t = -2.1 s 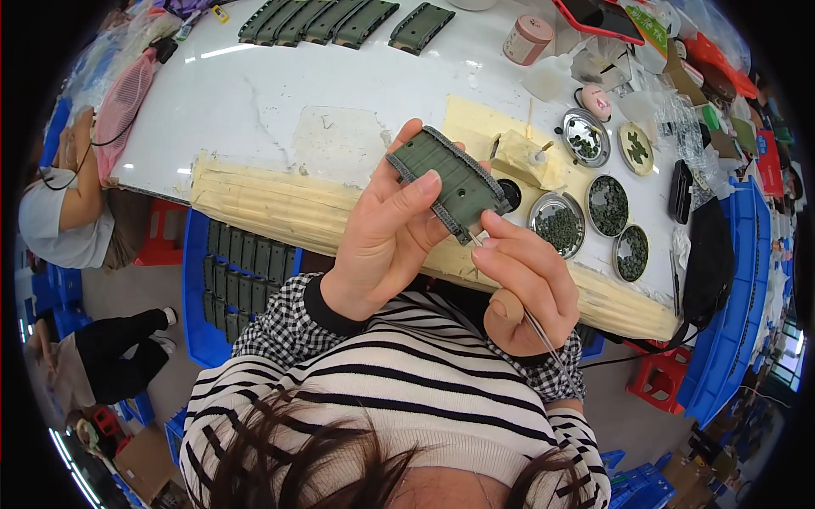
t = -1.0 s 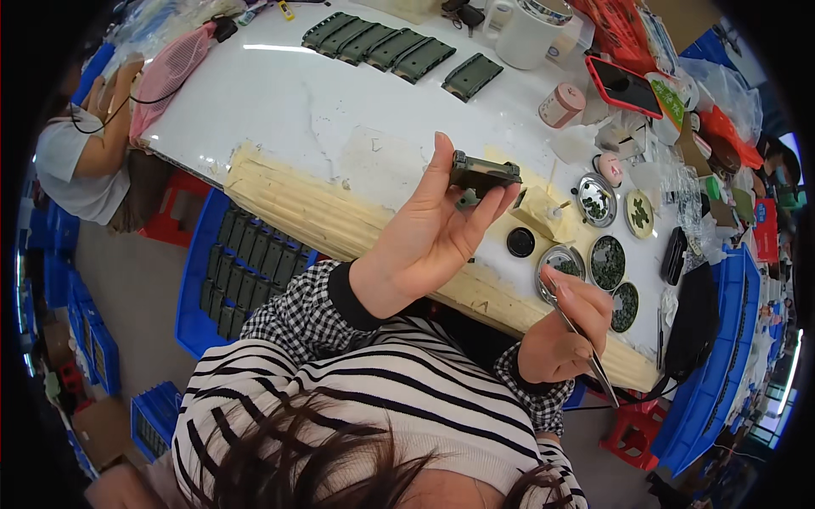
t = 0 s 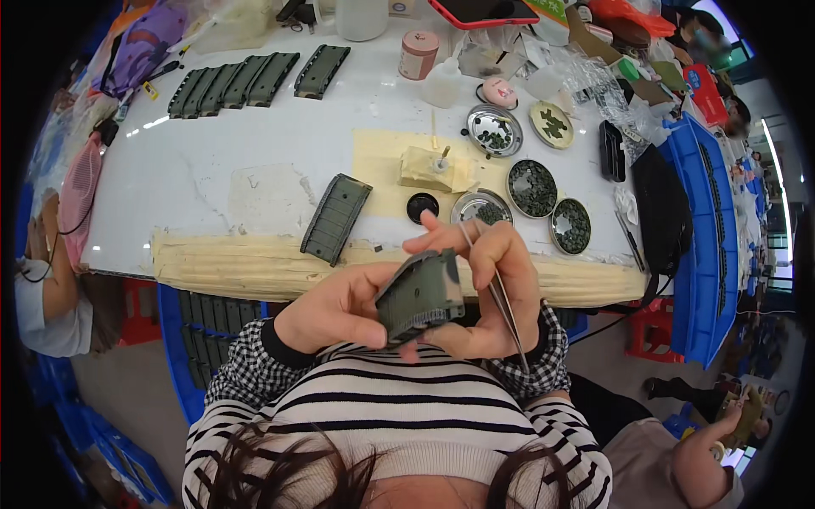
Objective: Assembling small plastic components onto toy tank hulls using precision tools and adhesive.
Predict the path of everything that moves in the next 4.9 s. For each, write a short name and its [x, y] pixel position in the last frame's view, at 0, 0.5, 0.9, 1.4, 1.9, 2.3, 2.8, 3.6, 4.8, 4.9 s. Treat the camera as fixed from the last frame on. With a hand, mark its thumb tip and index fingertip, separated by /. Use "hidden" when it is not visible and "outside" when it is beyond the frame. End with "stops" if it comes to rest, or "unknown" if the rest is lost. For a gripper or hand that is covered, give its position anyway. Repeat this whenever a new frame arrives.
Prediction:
green toy tank hull: [419, 296] [389, 276] [379, 267] [373, 262] [370, 248] [387, 255] [396, 258] [402, 259] [393, 264] [393, 266]
metal tweezers: [497, 295] [540, 191] [537, 187] [545, 182] [557, 200] [505, 258] [460, 287] [477, 292] [579, 229] [577, 226]
left hand: [387, 334]/[432, 276] [405, 308]/[416, 250] [396, 295]/[400, 240] [389, 284]/[395, 236] [384, 259]/[380, 208] [390, 273]/[391, 225] [404, 275]/[398, 231] [401, 280]/[402, 234] [403, 273]/[405, 226] [402, 274]/[406, 225]
right hand: [421, 349]/[477, 277] [536, 181]/[534, 172] [533, 191]/[532, 179] [536, 183]/[540, 173] [533, 190]/[537, 178] [438, 234]/[435, 212] [438, 238]/[424, 210] [441, 241]/[432, 221] [563, 221]/[566, 214] [563, 222]/[565, 216]

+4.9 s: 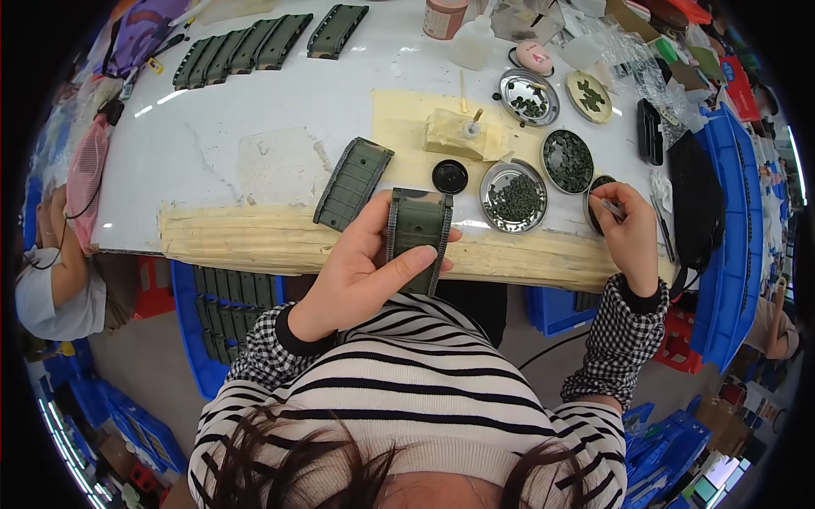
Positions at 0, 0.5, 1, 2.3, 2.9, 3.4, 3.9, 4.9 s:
green toy tank hull: [418, 241] [413, 238] [411, 241] [412, 227] [419, 220] [422, 225] [419, 231] [411, 231]
metal tweezers: [613, 209] [605, 211] [632, 215] [487, 299] [485, 271] [474, 275] [466, 287] [518, 268]
left hand: [427, 250]/[433, 195] [421, 249]/[428, 202] [424, 242]/[373, 142] [416, 202]/[429, 224] [425, 245]/[406, 148] [413, 247]/[416, 161] [415, 251]/[414, 166] [408, 253]/[405, 176]
right hand: [598, 203]/[601, 196] [609, 215]/[608, 198] [612, 204]/[611, 190] [462, 250]/[452, 219] [447, 204]/[452, 184] [451, 219]/[436, 191] [442, 222]/[430, 195] [450, 240]/[465, 193]

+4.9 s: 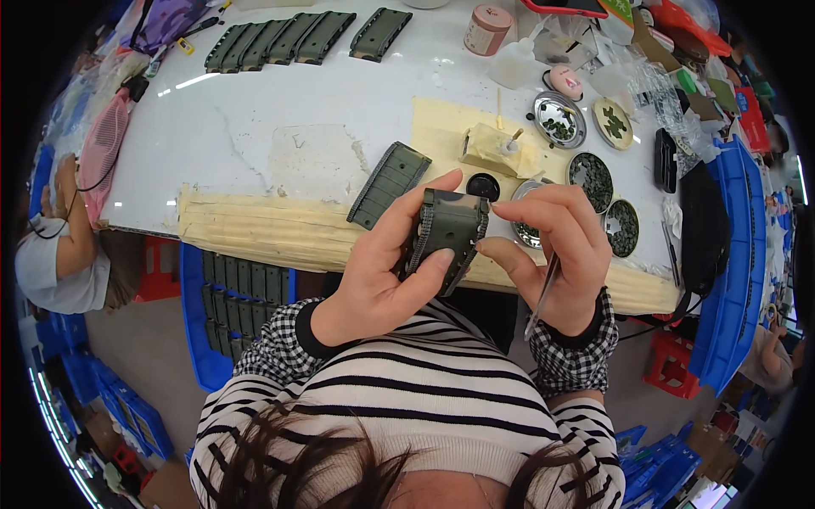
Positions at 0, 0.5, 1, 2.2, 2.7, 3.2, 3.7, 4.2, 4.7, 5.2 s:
green toy tank hull: [447, 238] [442, 238] [440, 232] [435, 243] [423, 249] [427, 252] [433, 257] [433, 260] [442, 232] [436, 239]
metal tweezers: [548, 280] [521, 298] [600, 277] [569, 263] [579, 237] [547, 176] [569, 228] [563, 226] [558, 192] [562, 227]
thin glue applicator stick: [516, 136] [516, 136] [516, 136] [516, 136] [516, 136] [518, 135] [512, 184] [507, 186] [522, 143] [508, 195]
left hand: [444, 259]/[445, 184] [438, 257]/[440, 177] [437, 247]/[440, 168] [444, 252]/[453, 203] [405, 209]/[455, 200] [417, 207]/[462, 208] [427, 211]/[482, 205] [425, 212]/[484, 208] [423, 206]/[449, 169] [456, 254]/[440, 168]
right hand: [485, 249]/[505, 207] [484, 244]/[495, 206] [608, 281]/[554, 200] [504, 242]/[503, 225] [554, 205]/[548, 198] [522, 139]/[530, 128] [528, 173]/[526, 171] [523, 173]/[521, 175] [534, 139]/[548, 137] [521, 179]/[524, 180]

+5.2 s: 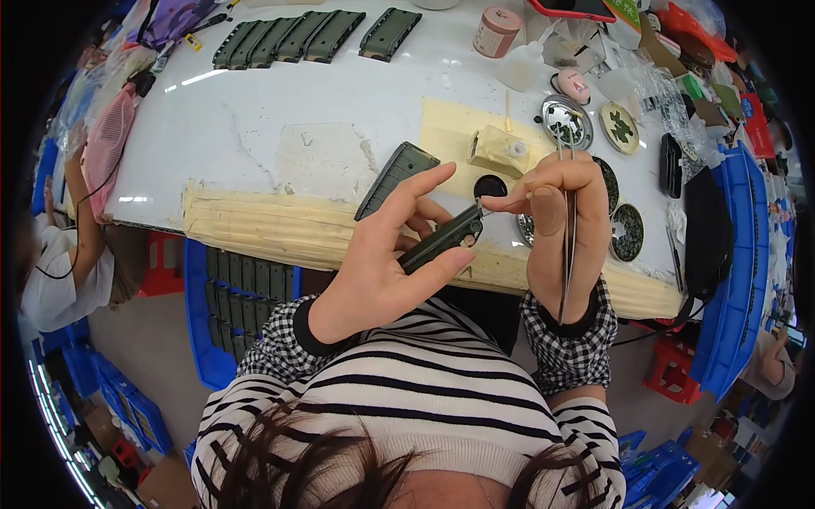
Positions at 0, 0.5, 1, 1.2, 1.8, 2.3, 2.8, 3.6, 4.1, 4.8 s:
green toy tank hull: [443, 239] [441, 240] [452, 221] [447, 221] [445, 247] [443, 250] [322, 158] [289, 129] [274, 140] [274, 140]
green toy tank hull: [396, 181] [396, 181] [396, 181] [396, 181] [396, 181] [396, 181] [396, 181] [396, 181] [335, 148] [309, 157]
metal tweezers: [568, 229] [566, 228] [569, 196] [545, 190] [519, 241] [515, 249] [613, 254] [618, 259] [617, 262] [628, 278]
thin glue applicator stick: [516, 197] [512, 198] [534, 143] [516, 141] [523, 139] stops
left hand: [463, 255]/[448, 168] [458, 258]/[446, 167] [433, 231]/[452, 176] [408, 217]/[461, 190] [413, 208]/[466, 199] [416, 218]/[466, 210] [285, 136]/[330, 121] [351, 144]/[305, 104] [350, 150]/[322, 116] [403, 29]/[375, 5]
right hand: [529, 181]/[532, 182] [522, 181]/[526, 183] [550, 136]/[560, 135] [526, 148]/[535, 135] [462, 252]/[475, 193] [461, 256]/[468, 201] [567, 256]/[582, 179] [627, 279]/[586, 192] [646, 275]/[580, 191] [674, 296]/[610, 203]

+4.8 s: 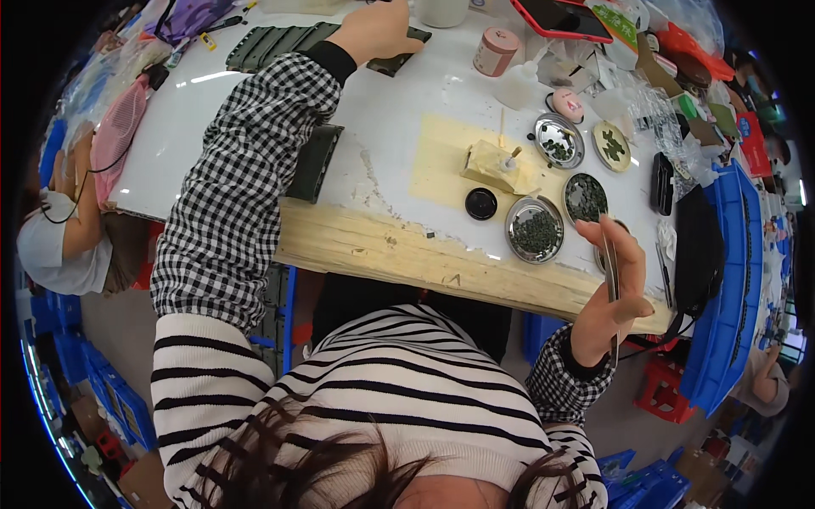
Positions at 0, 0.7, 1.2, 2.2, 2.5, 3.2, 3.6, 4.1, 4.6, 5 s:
green toy tank hull: [399, 51] [405, 215] [457, 243] [456, 259] [453, 259] [406, 225] [399, 217] [414, 218] stops
metal tweezers: [613, 290] [581, 242] [571, 260] [508, 321] [509, 321] [543, 231] [541, 230] [540, 272] [535, 269] [534, 276]
left hand: [414, 45]/[390, 20] [406, 197]/[415, 175] [462, 229]/[470, 249] [454, 219]/[466, 249] [454, 227]/[463, 255] [411, 225]/[423, 188] [396, 208]/[410, 183] [409, 208]/[427, 190] stops
right hand: [656, 306]/[598, 219] [550, 224]/[550, 218] [540, 244]/[520, 235] [463, 307]/[473, 261] [463, 310]/[471, 263] [508, 211]/[503, 205] [510, 212]/[504, 206] [508, 253]/[484, 237] [497, 250]/[480, 230] [491, 254]/[476, 237]

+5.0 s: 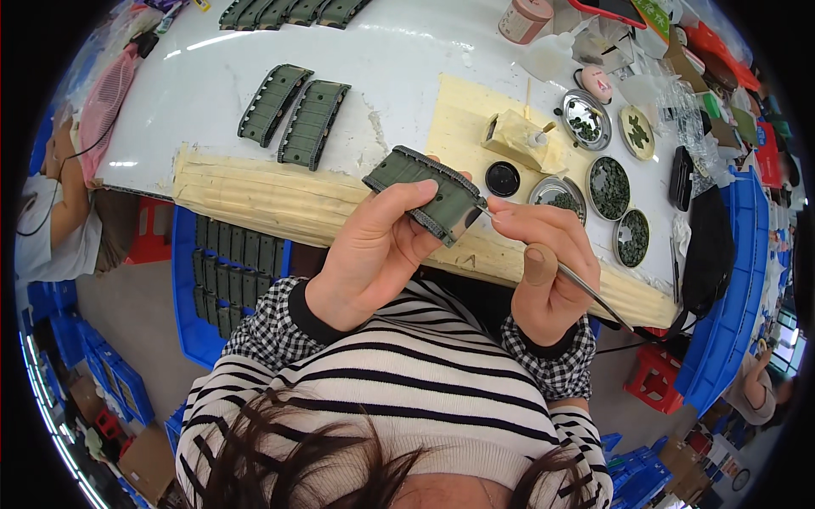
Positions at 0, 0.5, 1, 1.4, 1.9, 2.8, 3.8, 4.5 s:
green toy tank hull: [425, 195] [429, 194] [432, 200] [435, 203] [428, 194] [452, 210] [477, 230] [468, 225]
metal tweezers: [562, 267] [556, 292] [550, 311] [553, 311] [606, 275] [601, 226] [613, 228] [601, 220]
left hand: [424, 184]/[441, 161] [428, 186]/[447, 157] [429, 193]/[449, 161] [433, 194]/[453, 166] [424, 188]/[445, 158] [452, 195]/[456, 145] [470, 200]/[480, 226] [457, 193]/[471, 221]
right hand: [515, 239]/[501, 218] [503, 263]/[500, 234] [497, 298]/[497, 255] [495, 300]/[497, 257] [573, 252]/[563, 227] [575, 203]/[571, 200] [590, 204]/[567, 200] [574, 200]/[569, 199]

